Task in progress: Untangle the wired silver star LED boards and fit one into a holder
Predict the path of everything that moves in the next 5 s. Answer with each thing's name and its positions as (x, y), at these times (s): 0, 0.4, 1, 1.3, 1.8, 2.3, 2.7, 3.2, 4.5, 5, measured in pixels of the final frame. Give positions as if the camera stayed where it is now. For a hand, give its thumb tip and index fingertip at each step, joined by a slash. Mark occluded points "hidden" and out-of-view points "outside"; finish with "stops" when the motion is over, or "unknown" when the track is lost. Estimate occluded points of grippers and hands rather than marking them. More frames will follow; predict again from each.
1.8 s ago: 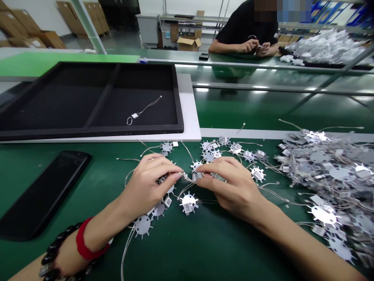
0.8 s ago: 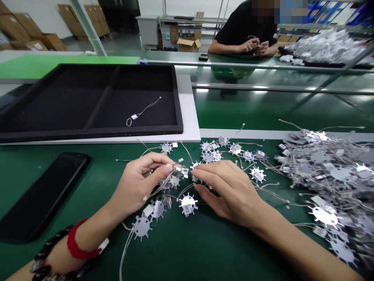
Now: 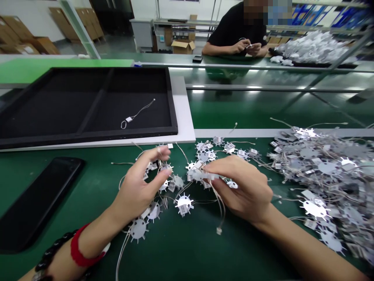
silver star LED board with wires: (203, 175) (189, 197) (186, 200) (182, 191) (179, 192) (183, 189) (181, 192) (180, 192) (180, 195) (178, 195)
silver star LED board with wires: (165, 169) (170, 162) stops
left hand: (169, 168)/(166, 147) (190, 228)/(188, 173) (184, 219)/(184, 170) (181, 209)/(182, 166) (177, 200)/(184, 175) (172, 190)/(179, 165) (186, 216)/(187, 175) (180, 204)/(183, 185) (172, 192)/(181, 180) (176, 198)/(186, 183)
right hand: (211, 173)/(203, 176) (203, 198)/(192, 192) (201, 200)/(189, 194) (200, 192)/(188, 186) (193, 184)/(183, 183) (197, 187)/(188, 185) (195, 186)/(187, 184) (193, 186)/(186, 184) (198, 196)/(185, 192) (196, 195)/(181, 189)

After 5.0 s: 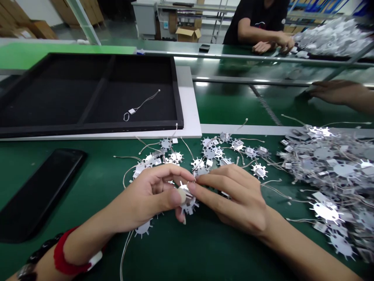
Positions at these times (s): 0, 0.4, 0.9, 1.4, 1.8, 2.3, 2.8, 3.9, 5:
silver star LED board with wires: (186, 194) (189, 183) (189, 185) (187, 199) (187, 198) (186, 185) (189, 183) stops
left hand: (186, 199)/(195, 182) (184, 190)/(193, 166) (190, 191)/(193, 168) (197, 210)/(206, 191) (192, 211)/(194, 192) (191, 186)/(187, 176) (194, 187)/(190, 178) (193, 180)/(193, 179) (192, 181)/(190, 167)
right hand: (207, 195)/(189, 188) (195, 205)/(194, 172) (193, 198)/(193, 172) (199, 201)/(181, 183) (201, 190)/(191, 185) (200, 185)/(197, 179) (203, 181)/(198, 184) stops

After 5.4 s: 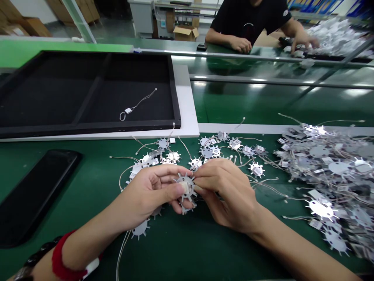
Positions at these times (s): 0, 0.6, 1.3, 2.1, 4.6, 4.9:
silver star LED board with wires: (185, 187) (182, 184) (187, 193) (185, 189) (184, 194) (182, 196)
left hand: (192, 185)/(195, 176) (186, 182)/(190, 175) (192, 190)/(195, 183) (191, 190)/(192, 177) (184, 190)/(195, 186) (181, 187)/(191, 182)
right hand: (198, 186)/(195, 191) (196, 184)/(193, 180) (192, 185)/(203, 200) (188, 197)/(195, 199) (190, 193)/(195, 179) (200, 188)/(203, 186)

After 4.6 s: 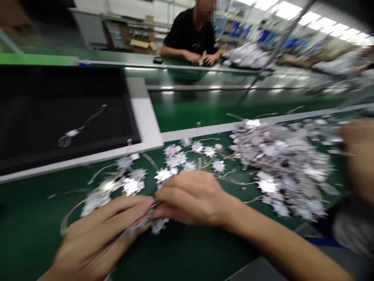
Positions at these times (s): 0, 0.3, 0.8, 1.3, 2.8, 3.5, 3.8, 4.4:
silver star LED board with wires: (140, 225) (136, 230) (138, 231) (130, 212) (134, 214) (139, 209) (140, 206) (138, 217)
left hand: (142, 220)/(153, 210) (134, 219)/(146, 209) (131, 227)/(145, 219) (144, 214)/(151, 224) (137, 207)/(151, 225) (138, 202)/(149, 211) (137, 199)/(146, 205) (138, 212)/(159, 191)
right hand: (145, 223)/(154, 202) (157, 212)/(159, 209) (164, 205)/(155, 206) (154, 207)/(155, 220) (156, 209)/(151, 210) (156, 207)/(147, 203) (156, 203)/(148, 202) (144, 207)/(155, 224)

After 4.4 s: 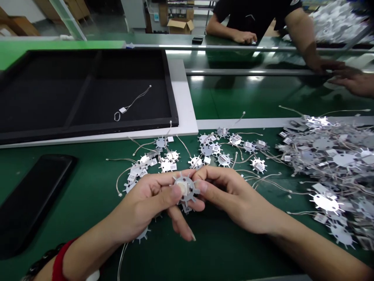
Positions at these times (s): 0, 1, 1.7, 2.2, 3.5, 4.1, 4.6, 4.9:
silver star LED board with wires: (185, 189) (185, 187) (185, 188) (177, 180) (179, 180) (177, 180) (184, 187) (185, 186)
left hand: (188, 184)/(202, 171) (187, 184)/(201, 167) (189, 188)/(201, 177) (184, 176)/(189, 172) (185, 177)/(186, 163) (188, 175)/(186, 167) (193, 183)/(191, 172) (192, 183)/(190, 171)
right hand: (192, 182)/(199, 199) (188, 189)/(186, 197) (187, 190)/(193, 203) (194, 179)/(202, 196) (188, 191)/(188, 192) (200, 161)/(192, 195) (189, 194)/(193, 206) (188, 195)/(194, 203)

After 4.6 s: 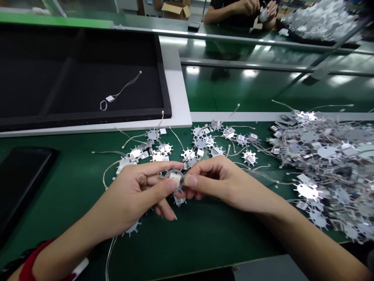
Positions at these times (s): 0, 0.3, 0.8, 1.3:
silver star LED board with wires: (175, 180) (176, 178) (191, 195) (182, 210)
left hand: (184, 175)/(183, 164) (183, 175)/(182, 163) (166, 176)/(177, 162) (193, 249)/(194, 184)
right hand: (179, 186)/(184, 198) (179, 187)/(185, 195) (213, 198)/(195, 200) (210, 206)/(193, 197)

